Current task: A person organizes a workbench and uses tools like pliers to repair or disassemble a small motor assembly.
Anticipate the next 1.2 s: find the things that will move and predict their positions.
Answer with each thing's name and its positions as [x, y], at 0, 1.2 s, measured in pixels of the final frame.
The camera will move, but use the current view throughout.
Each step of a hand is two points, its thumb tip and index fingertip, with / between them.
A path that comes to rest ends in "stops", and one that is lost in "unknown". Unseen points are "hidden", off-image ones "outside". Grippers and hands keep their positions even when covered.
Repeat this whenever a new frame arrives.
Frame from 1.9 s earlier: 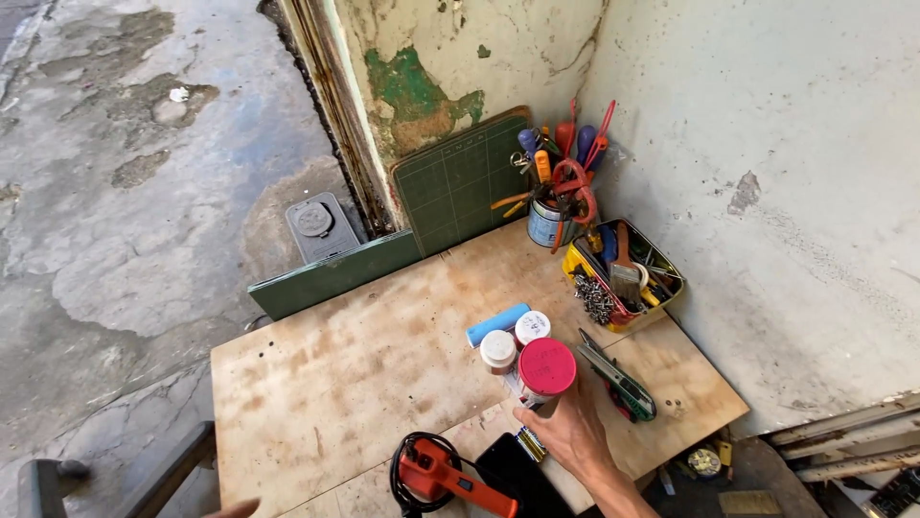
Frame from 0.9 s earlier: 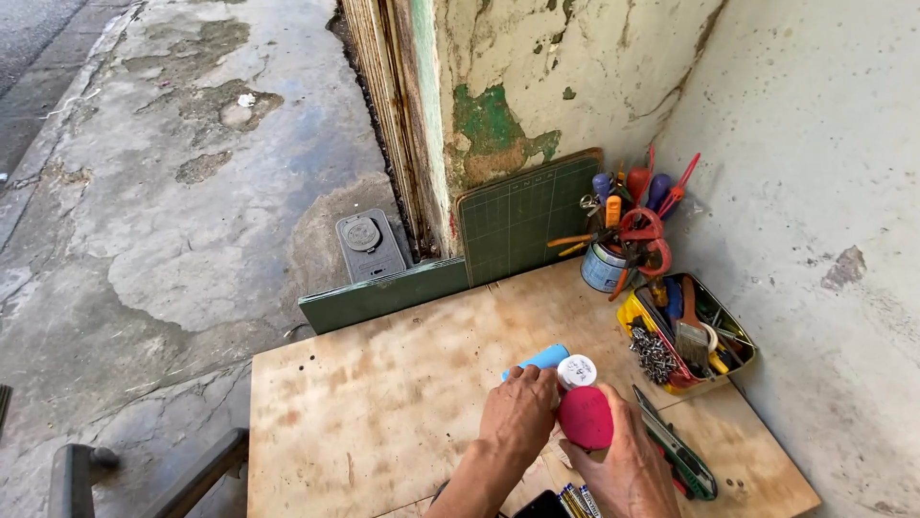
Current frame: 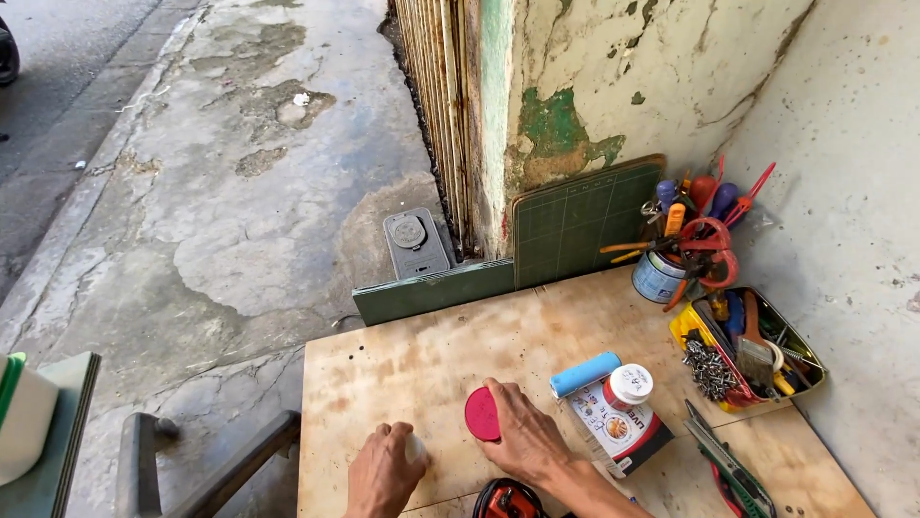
small bottle with writing on its white cap: [627, 387] [435, 383]
light blue cylindrical battery: [585, 374] [367, 408]
left hand: [425, 458]/[410, 428] [381, 426]/[360, 428]
right hand: [477, 445]/[489, 379] [439, 397]/[435, 370]

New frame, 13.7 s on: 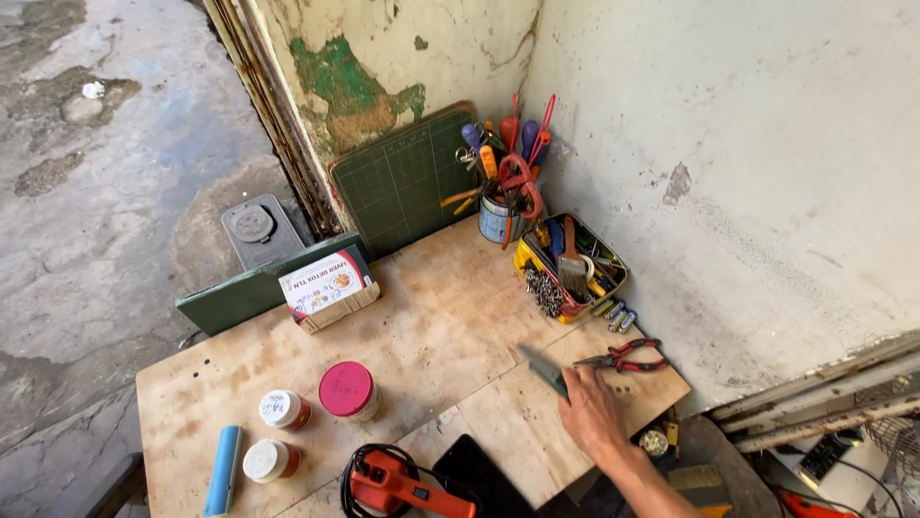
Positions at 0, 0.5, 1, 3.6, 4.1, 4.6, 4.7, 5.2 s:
green utility knife: [549, 373] [622, 279] [595, 251] stops
black smartphone: [476, 476] [476, 476] [476, 476] [497, 419] [507, 442] [509, 454] [512, 458] [530, 423]
right hand: [559, 401]/[566, 372] [630, 312]/[646, 286] [502, 362]/[499, 342] unknown

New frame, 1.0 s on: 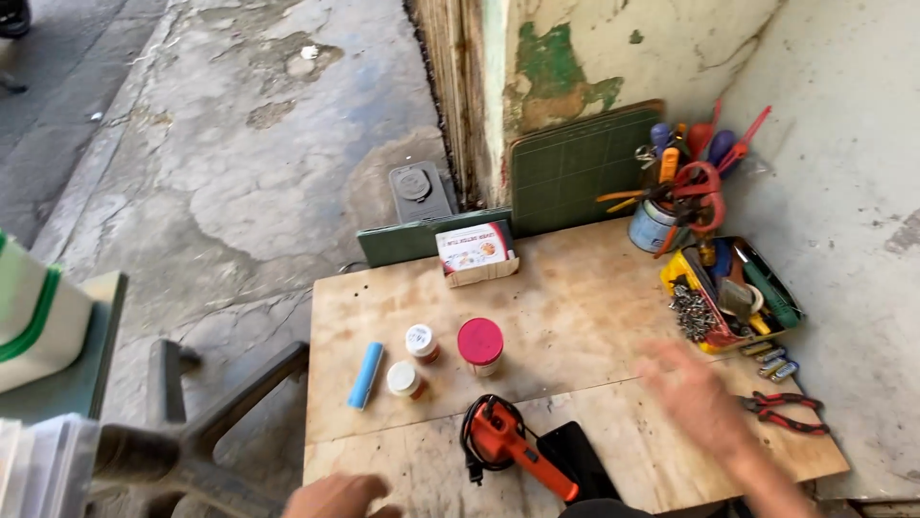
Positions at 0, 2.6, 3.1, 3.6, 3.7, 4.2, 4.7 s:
black smartphone: [578, 462] [620, 419] [623, 445] [617, 458] [622, 462] [643, 438] [710, 442]
left hand: [411, 507]/[392, 501] [610, 460]/[594, 464] [612, 484]/[596, 490] [613, 497]/[599, 501] [617, 511]/[617, 507] [499, 465]/[502, 451] [387, 434]/[386, 426]

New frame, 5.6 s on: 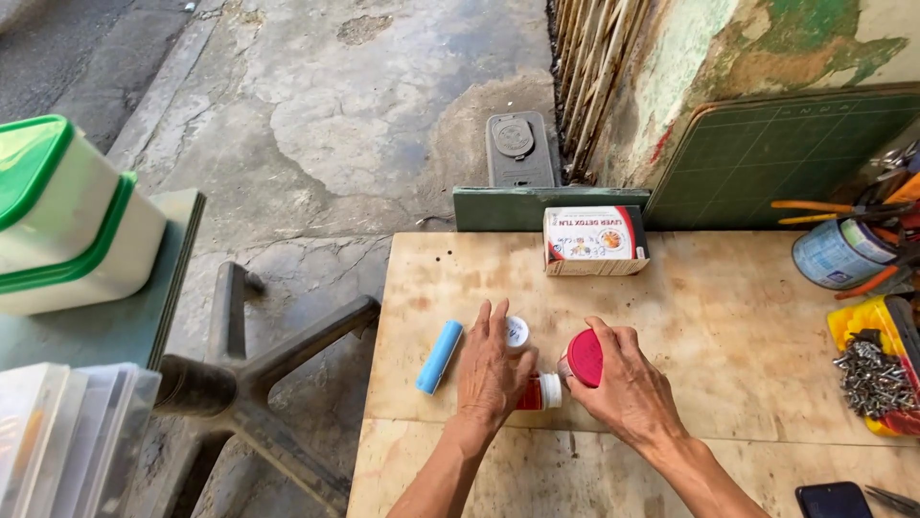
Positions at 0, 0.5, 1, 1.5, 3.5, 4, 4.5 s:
jar with pink lid: [584, 360] [519, 281] [522, 255] stops
small bottle with plain white cap: [538, 391] [538, 391] [538, 391] [514, 307] [494, 321] stops
small bottle with writing on its white cap: [513, 335] [478, 271] [483, 262] stops
black smartphone: [834, 502] [834, 502] [834, 502] [834, 502] outside outside outside
left hand: [532, 353]/[507, 303] [495, 283]/[472, 256] [536, 328]/[526, 300] [518, 317]/[492, 304] unknown
right hand: [567, 379]/[590, 319] [513, 304]/[519, 251] [596, 313]/[607, 268] outside/[593, 475] outside outside outside

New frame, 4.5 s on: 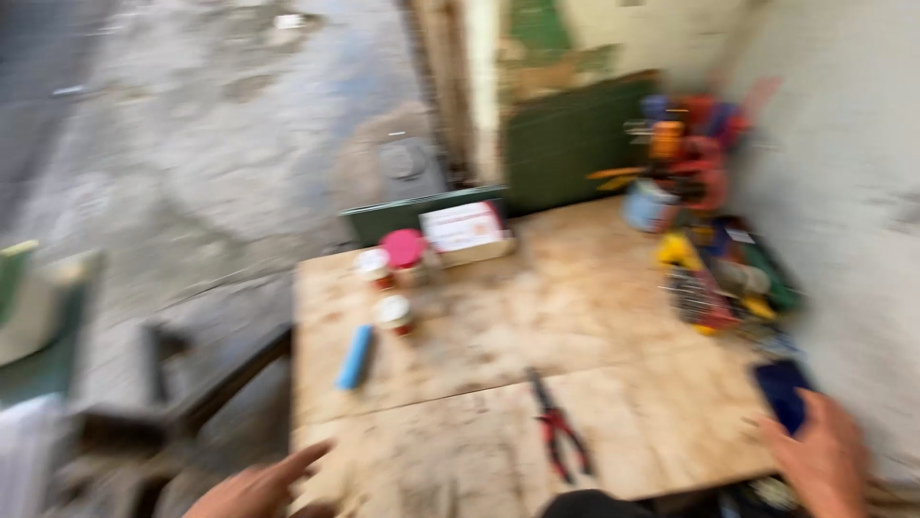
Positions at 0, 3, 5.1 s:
left hand: [335, 510]/[331, 441] [405, 376]/[422, 341] outside
right hand: [764, 420]/[802, 392] [659, 282]/[655, 310] unknown

